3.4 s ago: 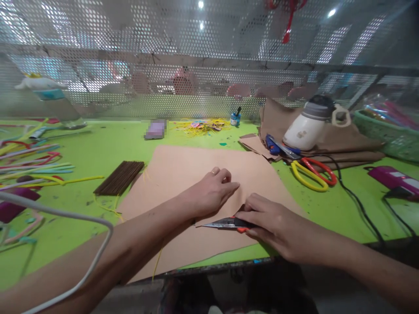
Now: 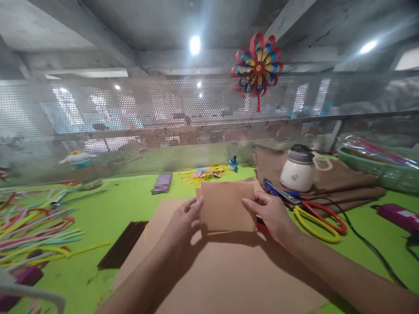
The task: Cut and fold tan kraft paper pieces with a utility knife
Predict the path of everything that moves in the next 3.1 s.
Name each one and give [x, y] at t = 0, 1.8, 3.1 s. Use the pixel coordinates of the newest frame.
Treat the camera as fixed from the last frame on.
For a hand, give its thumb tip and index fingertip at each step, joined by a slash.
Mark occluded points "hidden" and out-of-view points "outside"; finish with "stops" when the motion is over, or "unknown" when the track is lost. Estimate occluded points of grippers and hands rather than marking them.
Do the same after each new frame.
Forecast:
tan kraft paper piece: [227, 207] hidden [222, 223]
tan kraft paper piece: hidden [214, 253] [222, 275]
right hand: [243, 199]/[245, 204] [238, 270]/[225, 271] [254, 241]/[233, 224]

